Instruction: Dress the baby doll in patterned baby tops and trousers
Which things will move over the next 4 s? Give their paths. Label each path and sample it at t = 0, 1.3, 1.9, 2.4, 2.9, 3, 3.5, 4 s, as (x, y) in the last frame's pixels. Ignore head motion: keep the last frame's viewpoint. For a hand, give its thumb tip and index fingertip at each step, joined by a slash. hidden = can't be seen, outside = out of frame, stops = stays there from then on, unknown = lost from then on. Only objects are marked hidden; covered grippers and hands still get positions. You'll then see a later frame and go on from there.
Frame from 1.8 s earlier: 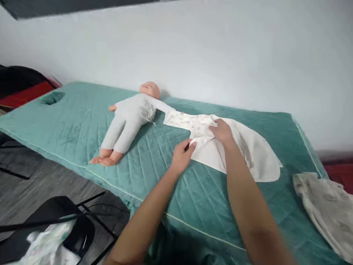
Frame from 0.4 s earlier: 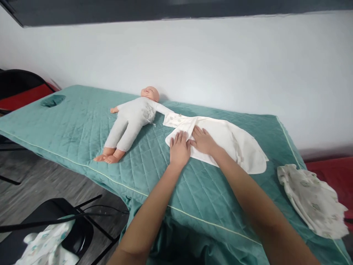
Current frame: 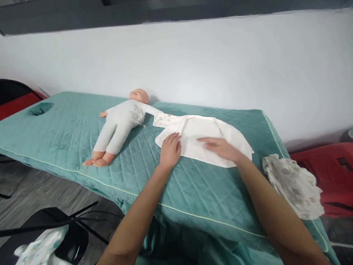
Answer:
left hand: (179, 142)/(182, 137) (178, 144)/(182, 141) (178, 144)/(182, 141) (179, 144)/(183, 142) (187, 149)/(193, 146) (194, 150)/(197, 143) (196, 127)/(192, 118) (193, 123)/(193, 114)
right hand: (204, 145)/(197, 142) (251, 132)/(254, 133) (256, 133)/(260, 133) (262, 137)/(262, 129) (199, 145)/(202, 134) (200, 141)/(206, 132) (210, 131)/(220, 122) (212, 131)/(221, 120)

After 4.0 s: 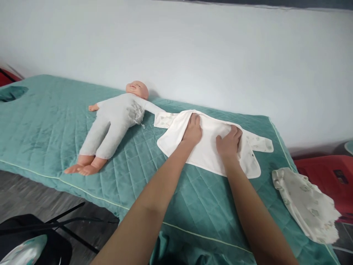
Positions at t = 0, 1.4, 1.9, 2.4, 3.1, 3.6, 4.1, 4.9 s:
baby doll: (117, 113) (115, 110) (189, 118) (214, 135) (219, 139) (222, 142) (223, 142) (222, 139)
patterned baby top: (210, 141) (232, 153) (232, 153) (232, 153) (186, 144) (187, 144) (188, 146) (191, 144)
left hand: (199, 127)/(199, 116) (95, 108)/(109, 117) (177, 120)/(184, 122) (193, 130)/(193, 136) (181, 123)/(182, 125) (174, 121)/(175, 123) (184, 126)/(185, 129) (185, 126)/(185, 128)

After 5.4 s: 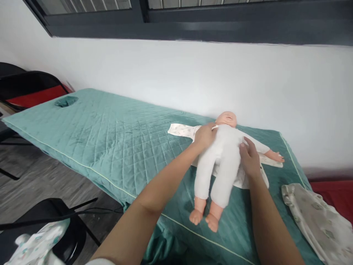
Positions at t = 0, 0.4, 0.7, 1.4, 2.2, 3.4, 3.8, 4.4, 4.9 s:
baby doll: (225, 147) (219, 153) (216, 146) (217, 146) (214, 148) (207, 142) (207, 142) (212, 151) (213, 151)
patterned baby top: (194, 136) (202, 134) (206, 136) (213, 137) (234, 163) (252, 160) (250, 160) (244, 153) (220, 147)
left hand: (216, 128)/(216, 128) (224, 134)/(222, 135) (231, 148)/(224, 149) (211, 150)/(209, 153) (243, 141)/(250, 138) (242, 144)/(244, 145) (242, 146)/(242, 147) (233, 138)/(232, 135) (228, 131)/(230, 129)
right hand: (241, 145)/(244, 139) (229, 147)/(231, 136) (228, 147)/(231, 136) (228, 147)/(231, 137) (241, 150)/(240, 147) (295, 146)/(278, 145) (296, 145)/(277, 145) (245, 154)/(239, 137) (232, 161)/(228, 146)

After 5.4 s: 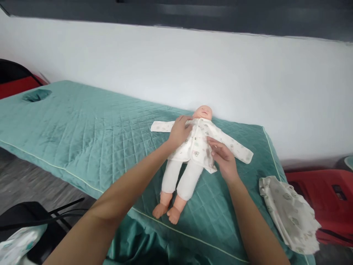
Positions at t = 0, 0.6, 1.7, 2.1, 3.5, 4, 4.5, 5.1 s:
patterned baby top: (196, 141) (193, 144) (193, 144) (196, 145) (170, 143) stops
patterned baby trousers: (289, 213) (289, 213) (289, 213) (289, 213) (288, 205) hidden hidden hidden
left hand: (190, 126)/(193, 122) (167, 163)/(171, 157) (168, 163)/(170, 166) (182, 164)/(182, 151) (159, 177)/(160, 171) unknown
right hand: (210, 152)/(209, 145) (206, 169)/(213, 154) (217, 178)/(221, 171) (207, 172)/(205, 163) (287, 226)/(295, 212) unknown

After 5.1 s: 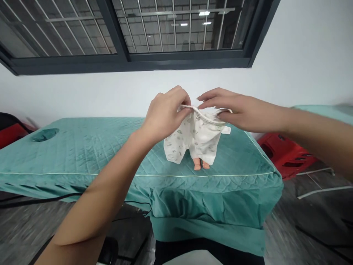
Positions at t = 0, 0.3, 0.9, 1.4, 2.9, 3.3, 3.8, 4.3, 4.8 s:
patterned baby trousers: (194, 134) (195, 138) (189, 151) (193, 146) (210, 164) (204, 171) (200, 172) (204, 158) (200, 149)
left hand: (191, 110)/(190, 110) (186, 110)/(181, 115) (198, 145)/(195, 145) (189, 127)/(193, 130) (213, 157)/(214, 156) (204, 158)/(205, 158) (206, 162)/(208, 162) (205, 155)/(210, 149) (203, 141)/(204, 137)
right hand: (213, 120)/(201, 116) (206, 123)/(198, 116) (198, 122)/(200, 123) (197, 150)/(199, 151) (217, 147)/(213, 147) (208, 164)/(207, 163) (210, 165)/(209, 165) (214, 156)/(215, 154) (213, 144)/(211, 142)

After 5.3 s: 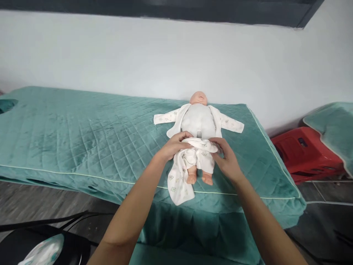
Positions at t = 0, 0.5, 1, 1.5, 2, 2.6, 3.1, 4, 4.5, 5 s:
patterned baby trousers: (191, 160) (188, 154) (185, 158) (189, 155) (195, 154) (195, 165) (196, 179) (191, 171) (190, 159) (192, 153)
left hand: (194, 147)/(193, 141) (189, 146)/(193, 143) (185, 136)/(187, 136) (187, 145)/(186, 136) (189, 150)/(192, 136) (194, 161)/(193, 157) (191, 187)/(188, 181) (182, 162)/(181, 161) (178, 141)/(182, 138) (180, 136)/(183, 132)
right hand: (210, 151)/(209, 141) (196, 137)/(196, 135) (185, 146)/(184, 144) (186, 144)/(184, 143) (190, 140)/(188, 138) (191, 153)/(192, 149) (194, 162)/(194, 163) (192, 163)/(191, 160) (192, 152)/(194, 154) (192, 139)/(193, 142)

